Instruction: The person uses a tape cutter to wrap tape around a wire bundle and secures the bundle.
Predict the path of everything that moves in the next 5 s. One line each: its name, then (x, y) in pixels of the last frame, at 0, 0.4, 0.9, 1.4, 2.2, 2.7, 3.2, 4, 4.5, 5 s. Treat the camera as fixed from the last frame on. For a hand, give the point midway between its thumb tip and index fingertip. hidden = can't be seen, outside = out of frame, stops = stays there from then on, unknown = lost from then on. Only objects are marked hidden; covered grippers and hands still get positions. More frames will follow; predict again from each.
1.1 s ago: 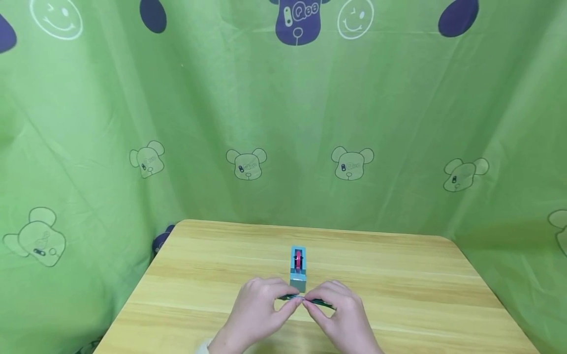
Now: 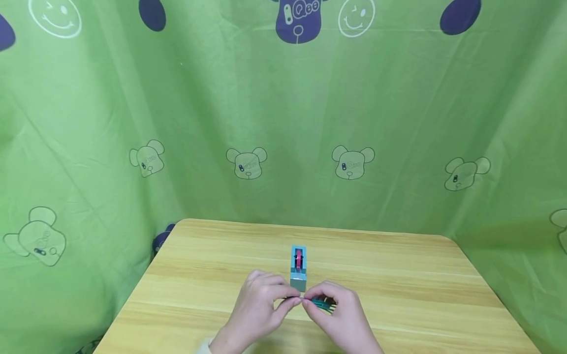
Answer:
left hand: (315, 296) (316, 298) (315, 297) (316, 295) (314, 297) (314, 298) (315, 299) (309, 298) (306, 298) (303, 297)

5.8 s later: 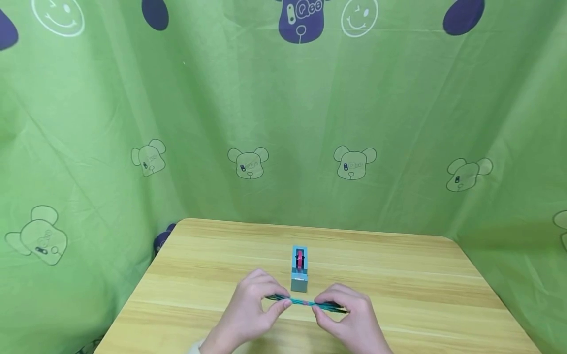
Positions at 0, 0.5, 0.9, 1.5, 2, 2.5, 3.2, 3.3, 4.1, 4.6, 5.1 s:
green wire bundle: (304, 303) (305, 305) (303, 309) (301, 321) (298, 333) (296, 341) (294, 350) (294, 351) stops
left hand: (305, 298) (306, 300) (305, 304) (303, 316) (299, 328) (295, 336) (294, 346) stops
right hand: (326, 304) (326, 306) (326, 308) (325, 320) (323, 331) (320, 337) (319, 346) (320, 348) (320, 353) stops

